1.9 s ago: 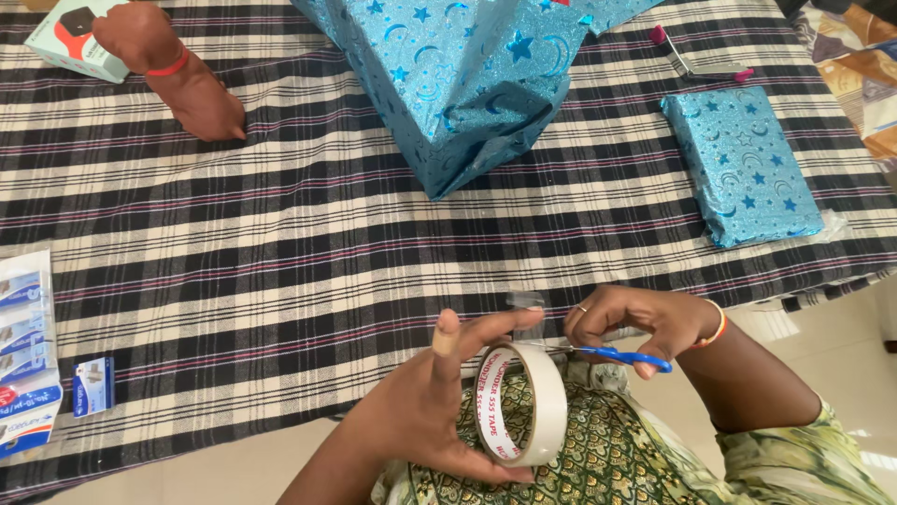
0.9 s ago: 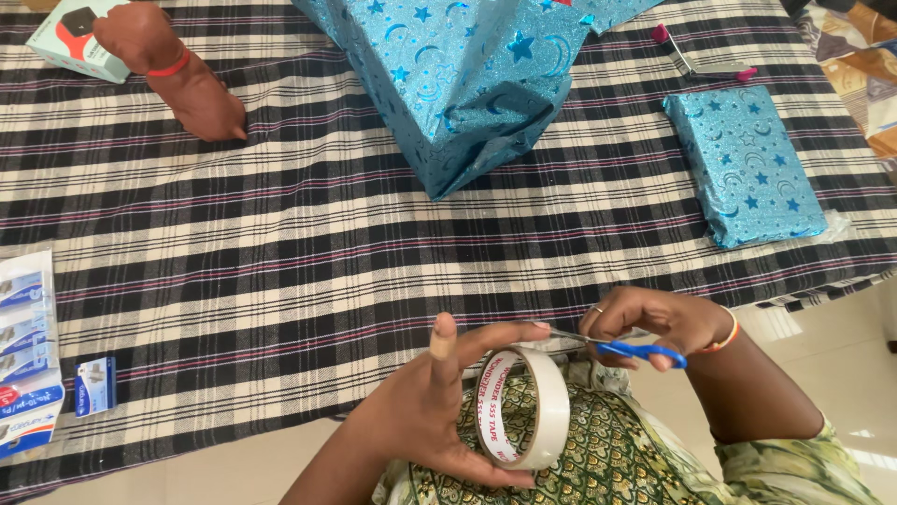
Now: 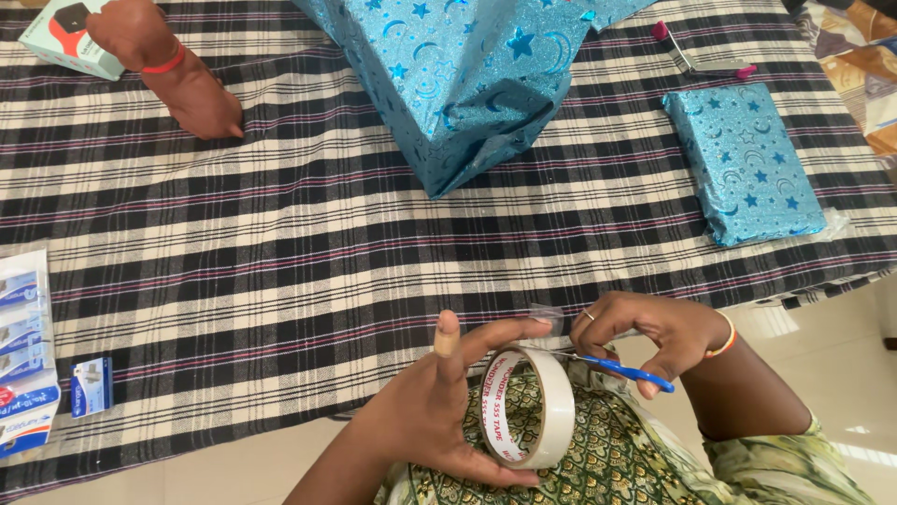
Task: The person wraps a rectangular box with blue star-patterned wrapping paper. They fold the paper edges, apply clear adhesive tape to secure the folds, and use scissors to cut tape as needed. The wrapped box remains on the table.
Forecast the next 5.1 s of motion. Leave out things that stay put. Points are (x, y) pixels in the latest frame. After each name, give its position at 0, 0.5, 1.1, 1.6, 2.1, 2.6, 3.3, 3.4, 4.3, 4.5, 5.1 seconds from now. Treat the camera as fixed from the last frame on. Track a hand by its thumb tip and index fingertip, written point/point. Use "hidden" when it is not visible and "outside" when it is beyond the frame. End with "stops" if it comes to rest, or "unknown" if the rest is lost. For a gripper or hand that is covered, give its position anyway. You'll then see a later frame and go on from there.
roll of clear tape: (527, 407) (526, 412) (529, 406) (535, 411) (531, 407) (533, 410) (536, 413) (535, 415) (532, 406) (523, 402) (385, 309)
blue-handled scissors: (603, 365) (600, 363) (600, 365) (596, 366) (588, 364) (594, 367) (599, 367) (594, 366) (601, 361) (610, 339) (602, 231)
piece of clear tape: (545, 321) (544, 322) (543, 320) (553, 325) (536, 319) (543, 326) (548, 321) (544, 325) (535, 315) (522, 304) (337, 243)
left hand: (532, 485)/(447, 314) (533, 491)/(436, 316) (534, 488)/(439, 323) (539, 493)/(451, 324) (536, 489)/(439, 320) (537, 491)/(445, 318) (535, 495)/(442, 318) (539, 494)/(438, 327) (535, 488)/(426, 319) (528, 484)/(416, 314) (408, 342)/(221, 275)
right hand: (656, 405)/(630, 366) (647, 392)/(639, 363) (650, 411)/(627, 371) (641, 415)/(627, 364) (613, 398)/(631, 378) (640, 415)/(628, 374) (645, 409)/(633, 372) (640, 409)/(635, 368) (647, 402)/(636, 365) (651, 384)/(630, 357) (621, 221)/(641, 219)

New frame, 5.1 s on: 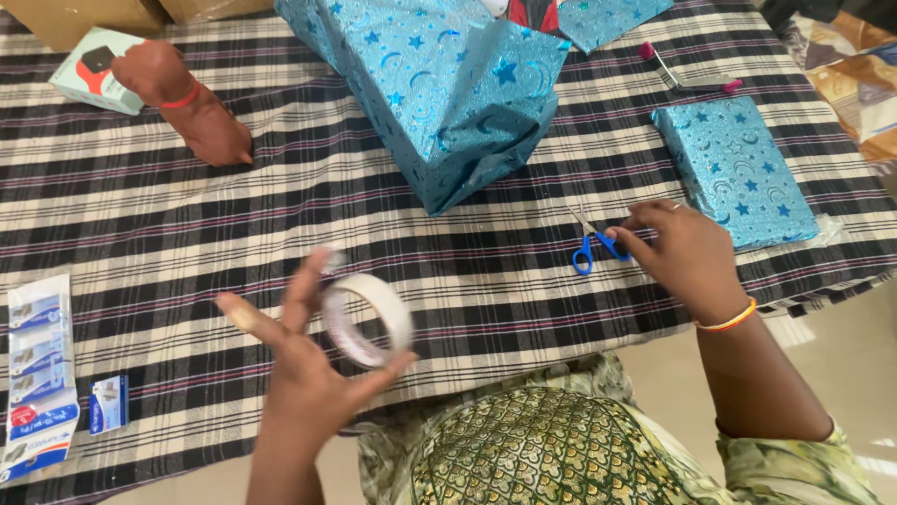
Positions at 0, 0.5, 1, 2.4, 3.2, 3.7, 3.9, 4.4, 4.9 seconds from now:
roll of clear tape: (367, 321) (313, 282) stops
blue-handled scissors: (593, 243) (614, 248) stops
large box in blue star wrapping paper: (425, 77) (425, 77) (425, 77) (432, 70) (432, 63) (437, 62) (443, 59) (447, 58) (438, 61)
piece of clear tape: (332, 261) (414, 279) (497, 298) (578, 260) (592, 255) (595, 251) (596, 250) (612, 224) (595, 205)
left hand: (403, 356)/(221, 294) (349, 317)/(174, 260) (467, 399)/(379, 255) (475, 65)/outside (487, 153)/outside (470, 154)/(391, 32) (515, 207)/(487, 94) (523, 242)/(537, 191) (494, 204)/(536, 179)
right hand: (611, 233)/(630, 230) (558, 264)/(556, 238) (508, 308)/(507, 292) (592, 274)/(601, 265) (600, 261)/(611, 253) (602, 260)/(610, 251) (604, 256)/(613, 248) (626, 228)/(633, 221) (605, 190)/(615, 172)

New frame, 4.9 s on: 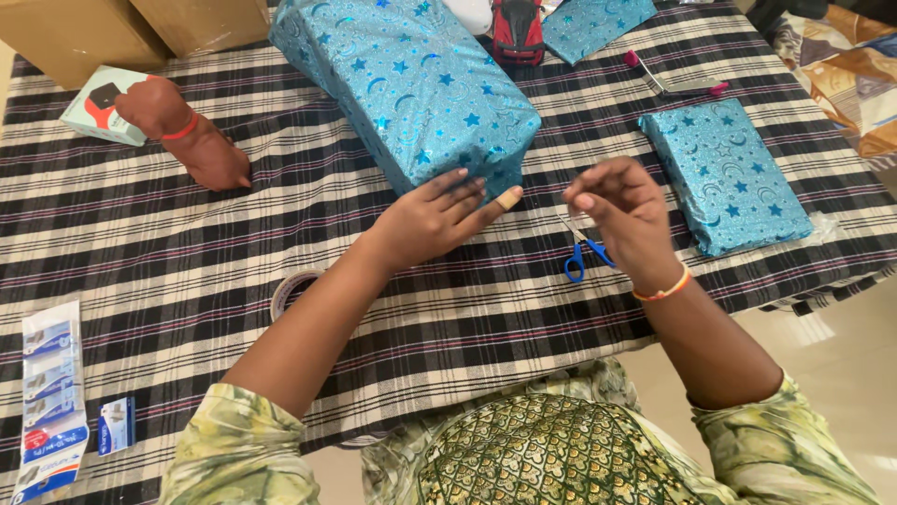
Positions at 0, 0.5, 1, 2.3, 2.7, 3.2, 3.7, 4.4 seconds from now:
piece of clear tape: (575, 213) (518, 173) hidden hidden hidden hidden hidden hidden
left hand: (478, 218)/(514, 191) (477, 221)/(518, 204) (486, 164)/(529, 141) (479, 153)/(503, 87) (476, 165)/(496, 87) (477, 157)/(488, 74) (476, 164)/(494, 77) (475, 151)/(500, 88)
right hand: (583, 198)/(591, 181) (519, 182)/(532, 157) (506, 192)/(510, 166) (489, 191)/(493, 163) (488, 194)/(492, 169) (483, 193)/(491, 152) (484, 192)/(502, 141) (493, 193)/(508, 168)

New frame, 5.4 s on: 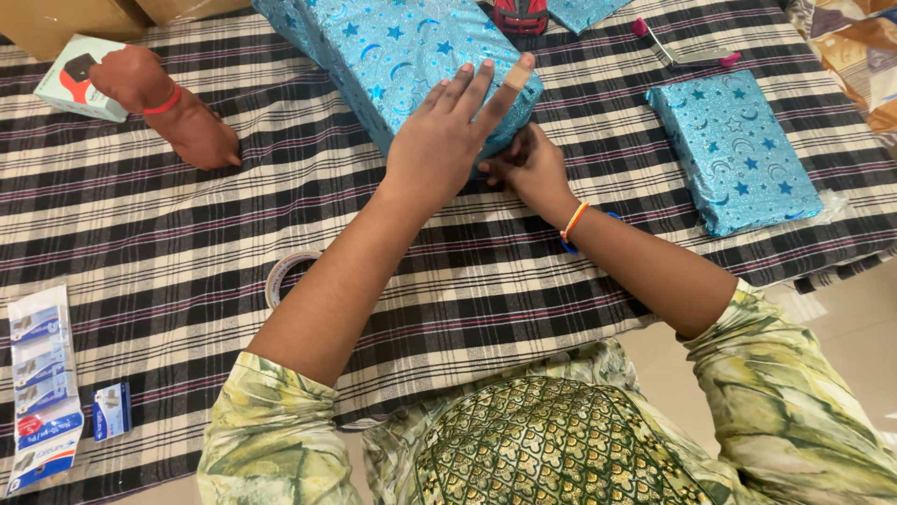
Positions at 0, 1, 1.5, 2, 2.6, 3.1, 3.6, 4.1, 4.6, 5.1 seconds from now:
roll of clear tape: (299, 283) (299, 283) (299, 283) (299, 283) (299, 283) (436, 308) (490, 339) (487, 338) (479, 323) (477, 325)
left hand: (476, 140)/(513, 65) (482, 134)/(527, 68) (477, 134)/(524, 70) (473, 150)/(539, 84) (369, 313)/(303, 191) (450, 356)/(329, 237) (495, 388)/(391, 257) (486, 368)/(404, 256) (480, 369)/(399, 258) (464, 354)/(398, 269)
right hand: (484, 164)/(514, 150) (478, 164)/(521, 161) (480, 183)/(520, 158) (483, 179)/(519, 154) (568, 148)/(584, 137) (549, 233)/(556, 224) (521, 347)/(496, 290) (514, 340)/(490, 297) (512, 318)/(504, 289) (521, 333)/(502, 304)

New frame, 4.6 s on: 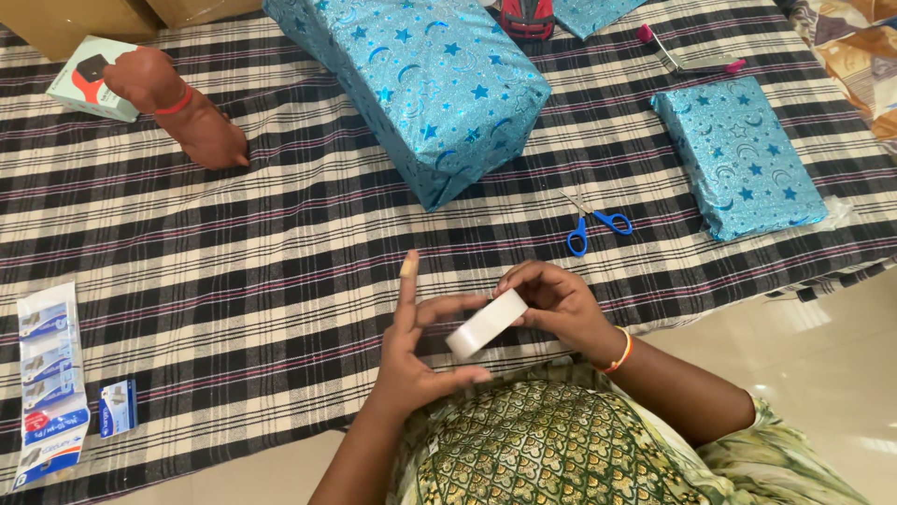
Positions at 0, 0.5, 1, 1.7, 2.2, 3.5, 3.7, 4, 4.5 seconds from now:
roll of clear tape: (486, 324) (485, 326) (483, 326) (480, 326) (502, 344) (498, 345) stops
left hand: (486, 370)/(407, 258) (470, 355)/(406, 269) (456, 343)/(407, 265) (431, 331)/(407, 260) (501, 370)/(455, 301) (484, 365)/(425, 266) (487, 363)/(447, 271) stops
right hand: (517, 319)/(510, 291) (526, 334)/(508, 306) (530, 339)/(517, 325) (533, 327)/(517, 334) (516, 340)/(515, 339) (541, 338)/(515, 342) (537, 342)/(511, 338) stops

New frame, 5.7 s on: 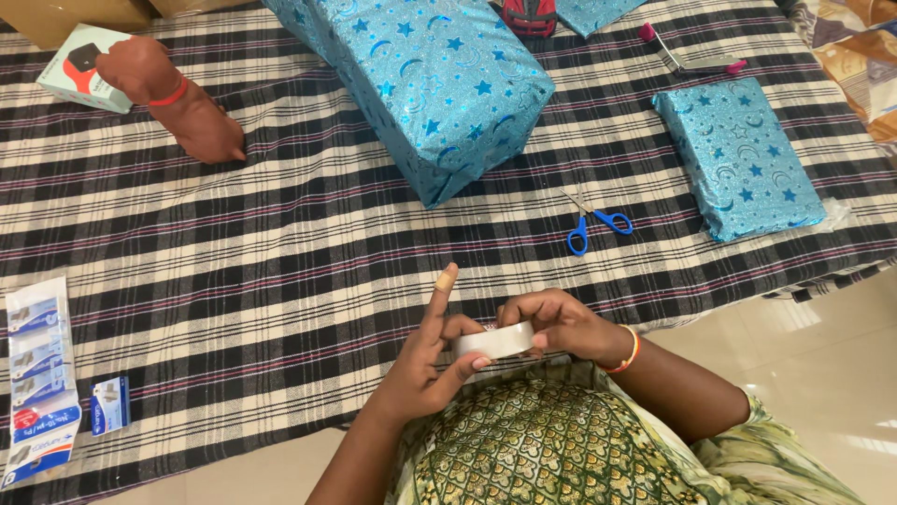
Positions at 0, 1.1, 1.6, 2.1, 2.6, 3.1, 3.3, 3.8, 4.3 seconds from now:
roll of clear tape: (493, 341) (493, 341) (475, 322) (478, 326) (480, 328) (477, 331) (474, 326) stops
left hand: (485, 360)/(448, 269) (486, 360)/(446, 268) (488, 352)/(439, 273) (496, 352)/(443, 275) (502, 357)/(449, 282) (491, 366)/(432, 295) (492, 361)/(436, 294) (496, 362)/(442, 300) (494, 358)/(438, 304)
right hand: (534, 346)/(511, 341) (536, 344)/(511, 342) (526, 294)/(513, 291) (510, 310)/(512, 306) (518, 322)/(521, 310) (520, 312)/(518, 318) (523, 315)/(515, 306) (514, 316)/(518, 308) (519, 315)/(513, 303)

